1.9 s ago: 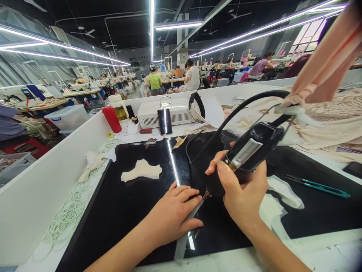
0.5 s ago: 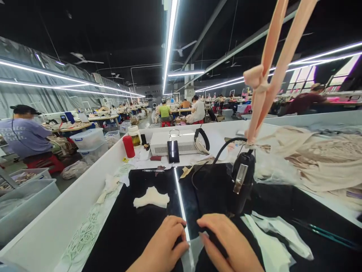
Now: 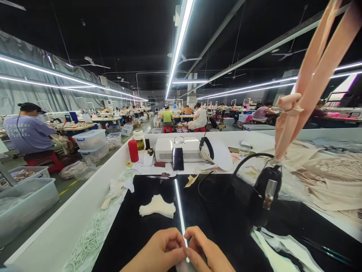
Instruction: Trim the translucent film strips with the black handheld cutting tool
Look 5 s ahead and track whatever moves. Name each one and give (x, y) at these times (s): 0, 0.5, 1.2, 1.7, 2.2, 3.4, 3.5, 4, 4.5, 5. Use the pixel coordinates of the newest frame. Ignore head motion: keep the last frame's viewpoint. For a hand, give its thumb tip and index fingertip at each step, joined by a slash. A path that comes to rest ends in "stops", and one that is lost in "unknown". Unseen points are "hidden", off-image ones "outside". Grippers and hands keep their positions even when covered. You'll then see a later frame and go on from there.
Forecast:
translucent film piece: (186, 264) (161, 225) (157, 207) stops
translucent film piece: (291, 246) (291, 246) (291, 246) (291, 246) (291, 246) (286, 232) (302, 215) outside outside outside
left hand: (190, 254)/(183, 253) (161, 218)/(159, 209) (154, 202)/(156, 197) (176, 232)/(180, 224) outside outside outside (250, 255)/outside outside (195, 270)/outside
right hand: (184, 247)/(183, 249) (169, 216)/(168, 223) (162, 202)/(161, 208) outside outside (304, 226)/(299, 230) (318, 219)/(311, 222) outside outside/(223, 266) outside

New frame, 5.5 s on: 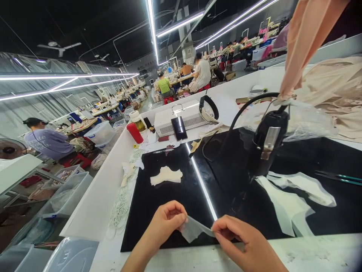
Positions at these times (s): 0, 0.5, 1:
translucent film piece: (195, 229) (206, 234) (199, 214)
left hand: (190, 216)/(185, 220) (199, 222)/(201, 228) (190, 200)/(195, 205)
right hand: (216, 233)/(216, 242) (220, 218)/(208, 213) (212, 212)/(209, 216)

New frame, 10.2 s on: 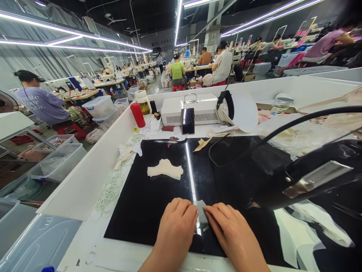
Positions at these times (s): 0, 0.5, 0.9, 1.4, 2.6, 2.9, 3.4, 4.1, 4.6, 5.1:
black handheld cutting tool: (305, 175) (305, 175) (305, 175) (316, 171) (253, 180) (252, 180) (248, 180) (240, 177) (325, 213) (335, 214)
translucent film piece: (201, 209) (202, 206) (202, 205) (215, 224) (218, 224) (218, 224) (216, 224) (214, 222) (217, 224) (221, 226)
translucent film piece: (201, 214) (203, 210) (204, 209) (216, 225) (219, 225) (218, 225) (216, 225) (215, 223) (218, 225) (222, 227)
left hand: (194, 212)/(198, 215) (202, 219)/(207, 215) (204, 219)/(207, 215) (217, 232)/(211, 227) (213, 231)/(212, 226) (213, 232)/(212, 227) (213, 231)/(212, 227) (214, 231)/(212, 227) (212, 231)/(213, 227) (216, 234)/(217, 228)
right hand: (209, 214)/(204, 212) (210, 215)/(203, 210) (211, 216)/(203, 209) (298, 191)/(327, 156) (225, 184)/(235, 170) (226, 183)/(233, 171) (222, 183)/(230, 172) (219, 182)/(226, 169) (277, 212)/(275, 189) (278, 211)/(284, 192)

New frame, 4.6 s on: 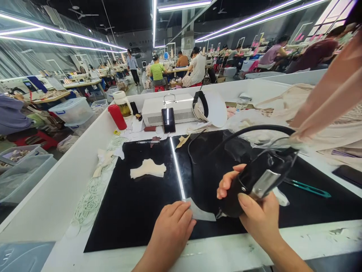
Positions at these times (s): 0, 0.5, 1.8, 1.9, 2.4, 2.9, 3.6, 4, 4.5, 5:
black handheld cutting tool: (259, 181) (254, 180) (266, 185) (261, 183) (213, 188) (213, 186) (229, 189) (224, 191) (224, 191) (206, 183)
translucent film piece: (197, 212) (200, 212) (190, 204) (191, 205) (178, 218) (177, 217) (185, 212) (183, 212) (183, 212) (180, 217)
translucent film piece: (198, 212) (201, 213) (191, 205) (193, 206) (178, 218) (177, 217) (185, 212) (183, 212) (183, 212) (180, 217)
left hand: (193, 218)/(194, 215) (196, 221)/(198, 215) (212, 229)/(213, 216) (204, 227)/(206, 215) (168, 228)/(170, 220) (165, 224)/(170, 220) (166, 228)/(173, 221) stops
right hand: (235, 189)/(235, 171) (236, 188)/(240, 172) (243, 193)/(245, 175) (241, 194)/(243, 175) (189, 202)/(196, 182) (188, 199)/(195, 179) (203, 202)/(208, 180) (197, 204)/(204, 181) (197, 203)/(204, 181) (182, 195)/(190, 178)

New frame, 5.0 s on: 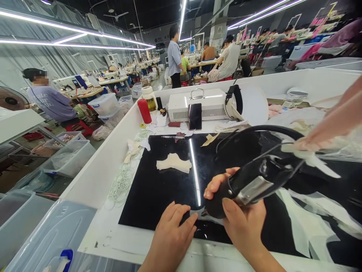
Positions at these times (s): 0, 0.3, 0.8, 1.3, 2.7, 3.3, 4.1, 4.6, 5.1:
black handheld cutting tool: (246, 186) (229, 183) (228, 183) (227, 182) (230, 186) (281, 190) (272, 189) (259, 181) (255, 183)
translucent film piece: (206, 215) (204, 216) (202, 215) (202, 214) (200, 216) (213, 218) stops
translucent film piece: (206, 215) (204, 216) (202, 215) (202, 214) (200, 216) (213, 218) stops
left hand: (191, 223)/(197, 215) (191, 223)/(198, 214) (192, 224)/(198, 214) (192, 226)/(195, 215) (184, 219)/(189, 210) (191, 223)/(195, 226) (203, 235)/(219, 210) (204, 234)/(217, 207) (204, 245)/(215, 207)
right hand: (222, 193)/(230, 176) (205, 189)/(214, 174) (204, 189)/(213, 176) (205, 189)/(214, 173) (204, 190)/(211, 179) (251, 194)/(254, 178) (244, 195)/(249, 176) (231, 186)/(240, 172) (228, 186)/(236, 172)

